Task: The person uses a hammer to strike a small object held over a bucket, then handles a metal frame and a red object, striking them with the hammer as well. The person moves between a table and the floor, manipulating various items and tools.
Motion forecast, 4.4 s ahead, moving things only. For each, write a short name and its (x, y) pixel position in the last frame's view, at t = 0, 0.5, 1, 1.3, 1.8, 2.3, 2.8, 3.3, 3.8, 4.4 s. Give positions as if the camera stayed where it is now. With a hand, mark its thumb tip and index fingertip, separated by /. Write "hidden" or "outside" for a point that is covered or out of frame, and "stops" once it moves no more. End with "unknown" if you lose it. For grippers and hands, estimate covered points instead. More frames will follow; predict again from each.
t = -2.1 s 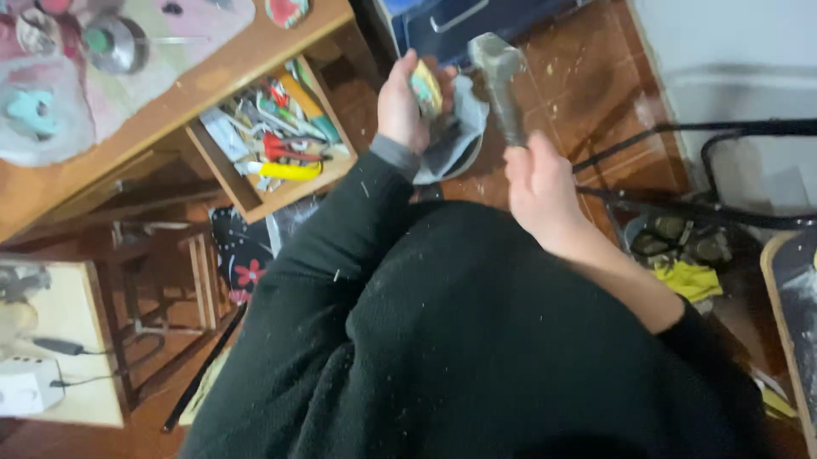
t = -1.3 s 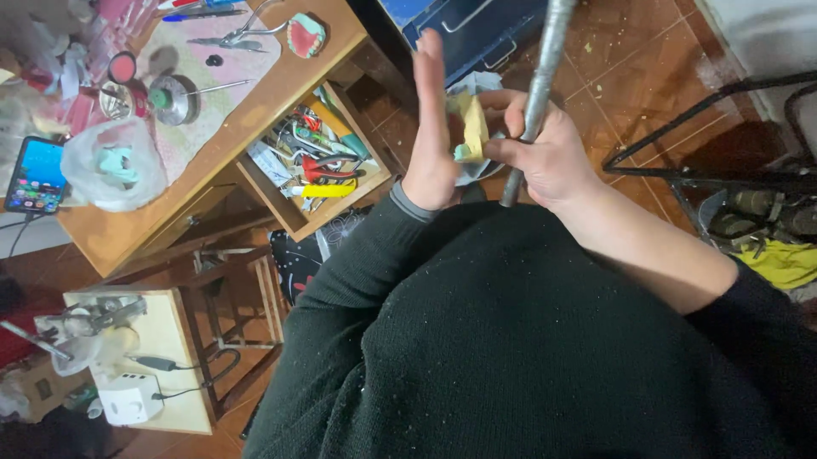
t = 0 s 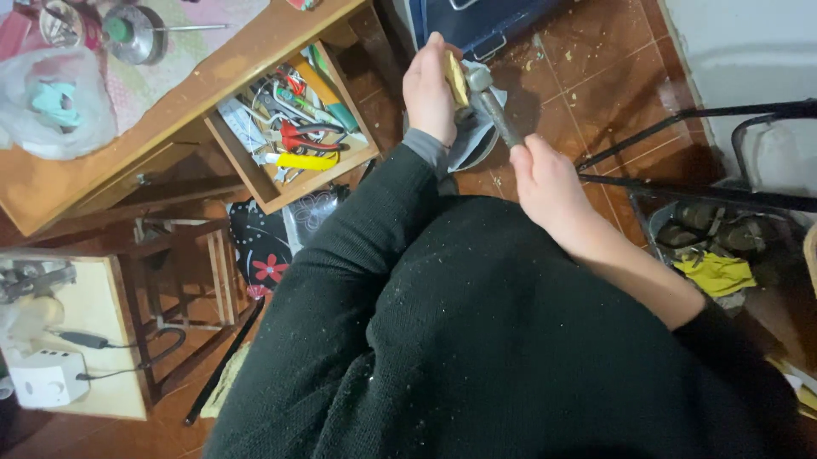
metal hammer: (492, 105) (477, 116) (476, 108) (496, 95) (559, 57) (616, 64) (613, 82) (611, 77) (662, 58) outside
yellow plaster dental cast with red and teal denture: (456, 80) (452, 92) (447, 88) (447, 94) (425, 89) (447, 50) (442, 41) outside (493, 28) (479, 11)
left hand: (431, 41)/(457, 56) (429, 48)/(450, 67) (425, 45)/(449, 61) (425, 48)/(449, 65) (406, 48)/(433, 56) (424, 12)/(458, 22) (458, 23)/(447, 24) (452, 34)/outside (465, 13)/(461, 3) (438, 2)/outside
right hand: (518, 150)/(520, 160) (505, 156)/(511, 171) (507, 147)/(511, 157) (512, 143)/(513, 153) (565, 113)/(553, 132) (619, 114)/(600, 134) (617, 126)/(601, 146) (613, 127)/(597, 148) (559, 104)/(567, 107) (590, 54)/(612, 44)

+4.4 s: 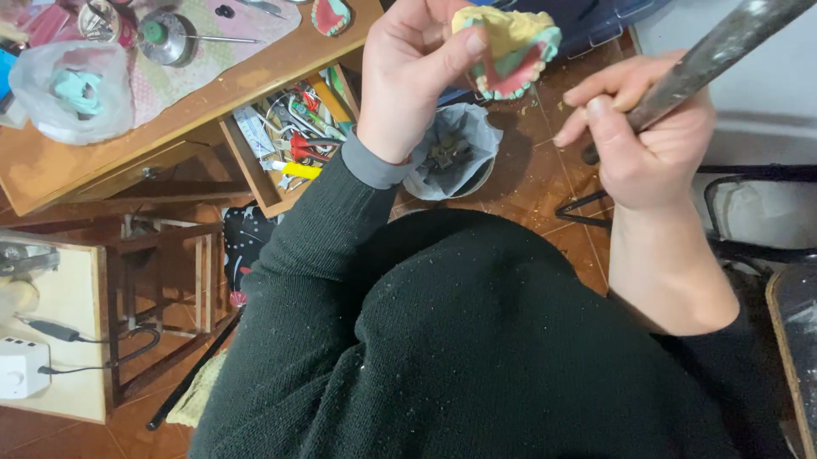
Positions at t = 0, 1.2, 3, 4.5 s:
metal hammer: (715, 57) (583, 274) hidden (515, 216)
yellow plaster dental cast with red and teal denture: (508, 51) (289, 22) hidden (358, 102)
left hand: (474, 38)/(478, 22) (267, 25)/(264, 34) (548, 308)/(548, 289) (480, 210)/(499, 178)
right hand: (598, 101)/(618, 94) (578, 312)/(589, 297) (747, 382)/(765, 384) (530, 237)/(528, 246)

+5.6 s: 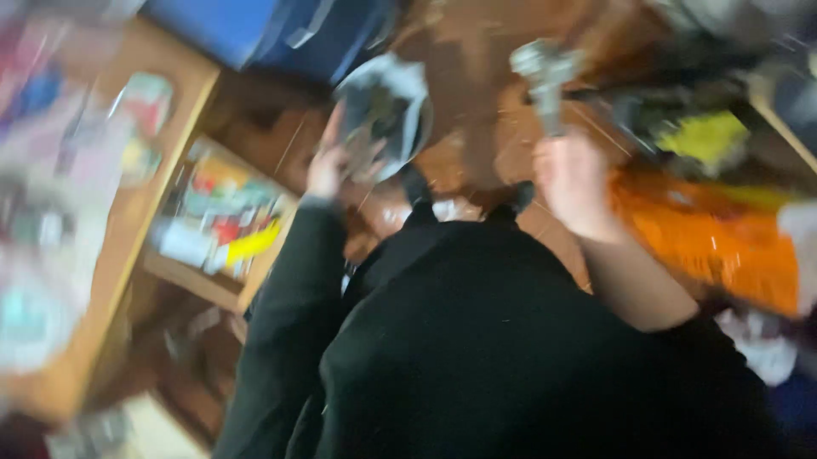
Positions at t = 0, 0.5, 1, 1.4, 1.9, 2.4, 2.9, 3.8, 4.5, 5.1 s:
metal hammer: (549, 96) hidden hidden hidden hidden hidden hidden hidden outside outside
pale brass articulator half with hinge pin: (361, 156) (435, 235) (506, 236) (472, 232) (403, 209) (460, 233) (501, 241) (600, 262) outside outside
dark brass articulator half with screw: outside outside outside outside outside (489, 185) (539, 250) outside outside outside
left hand: (346, 156)/(342, 112) (437, 251)/(432, 245) (494, 224)/(504, 232) (469, 235)/(476, 234) (408, 214)/(399, 208) (462, 229)/(468, 234) (508, 243)/(519, 244) (611, 286)/(610, 289) outside outside
right hand: (557, 137)/(546, 150) outside unknown

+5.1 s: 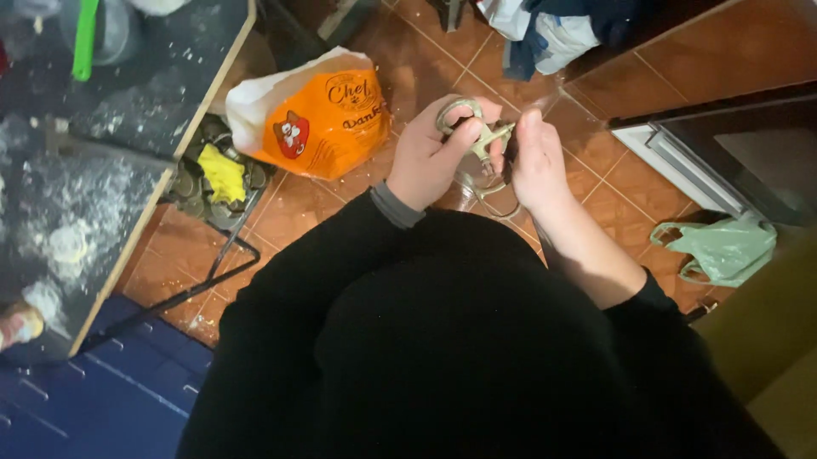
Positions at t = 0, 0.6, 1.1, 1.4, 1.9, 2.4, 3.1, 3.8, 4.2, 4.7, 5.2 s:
pale brass articulator half with hinge pin: (472, 130) (465, 144) (507, 38) (486, 26) hidden hidden (503, 8) (298, 237) (303, 253) (307, 267) (338, 246)
dark brass articulator half with screw: (498, 185) (473, 180) (489, 61) (470, 49) hidden hidden (481, 54) (374, 236) (403, 230) (407, 246) (426, 236)
left hand: (476, 125)/(491, 111) (463, 158)/(479, 136) (308, 250)/(304, 226) (292, 289)/(284, 274) (287, 294)/(282, 287) (288, 370)/(284, 359) (269, 263)/(265, 250) (298, 223)/(298, 213) (302, 248)/(307, 234) (300, 266)/(321, 247) (338, 238)/(350, 225)
right hand: (539, 110)/(497, 157) (505, 104)/(475, 135) (540, 34)/(524, 34) (524, 23)/(519, 20) (655, 34)/(651, 15) outside (511, 44)/(509, 43) (323, 235)/(321, 212) (338, 221)/(342, 214) (342, 243)/(356, 220) (394, 217)/(390, 197)

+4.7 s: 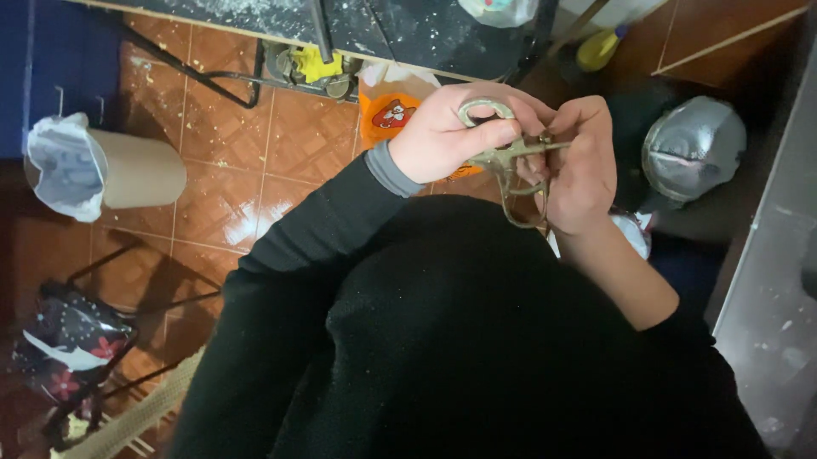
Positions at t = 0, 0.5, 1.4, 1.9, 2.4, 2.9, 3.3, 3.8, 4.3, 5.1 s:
pale brass articulator half with hinge pin: (500, 138) (529, 142) (523, 149) (521, 150) (545, 147) (563, 158) (567, 130) (529, 136) (520, 128) (523, 135)
dark brass articulator half with screw: (526, 191) (544, 196) (542, 202) (542, 205) (551, 201) (561, 195) (556, 100) (550, 101) (534, 91) (537, 98)
left hand: (513, 129)/(531, 130) (541, 135)/(561, 132) (534, 145)/(551, 145) (535, 143)/(548, 138) (565, 144)/(577, 124) (567, 155)/(600, 127) (536, 176)/(599, 153) (527, 181)/(537, 108) (523, 171)/(505, 119) (525, 176)/(499, 123)
right hand: (589, 135)/(557, 134) (612, 151)/(582, 139) (595, 170)/(566, 156) (581, 141)/(560, 149) (602, 134)/(582, 142) (623, 124)/(585, 123) (630, 113)/(597, 116) (603, 128)/(594, 116) (554, 134)/(556, 116) (558, 141)/(563, 121)

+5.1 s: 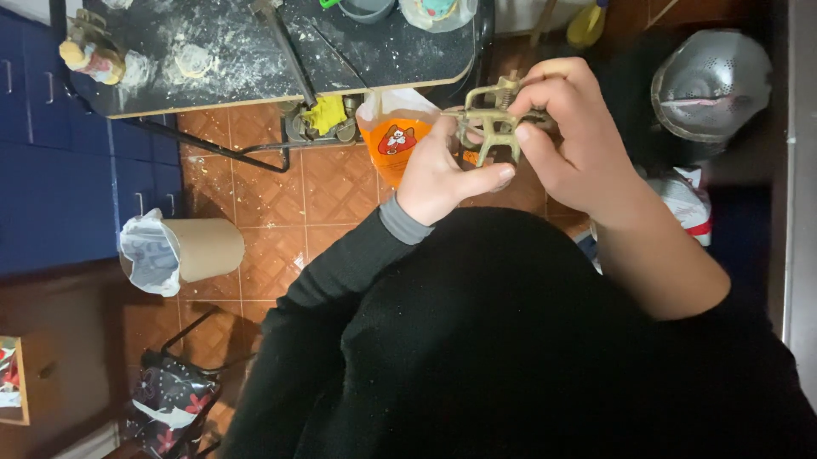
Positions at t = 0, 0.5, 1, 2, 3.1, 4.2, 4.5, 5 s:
pale brass articulator half with hinge pin: (492, 133) (500, 127) (433, 192) (699, 187) hidden hidden hidden hidden
dark brass articulator half with screw: (495, 94) (506, 85) (441, 165) (715, 178) hidden hidden hidden hidden
articulator with mounted dental casts: (89, 54) (89, 54) (89, 54) hidden hidden outside outside outside
left hand: (506, 173)/(477, 126) (505, 172)/(487, 97) (446, 222)/(438, 167) (415, 221)/(400, 202) (73, 210)/(79, 213) (53, 134)/outside (73, 121)/(21, 82) outside
right hand: (522, 131)/(520, 111) (542, 118)/(529, 93) (460, 168)/(452, 164) (724, 187)/(716, 198) (116, 363)/(138, 349) (43, 73)/(65, 73) (69, 50)/(89, 63) (120, 47)/(154, 75)

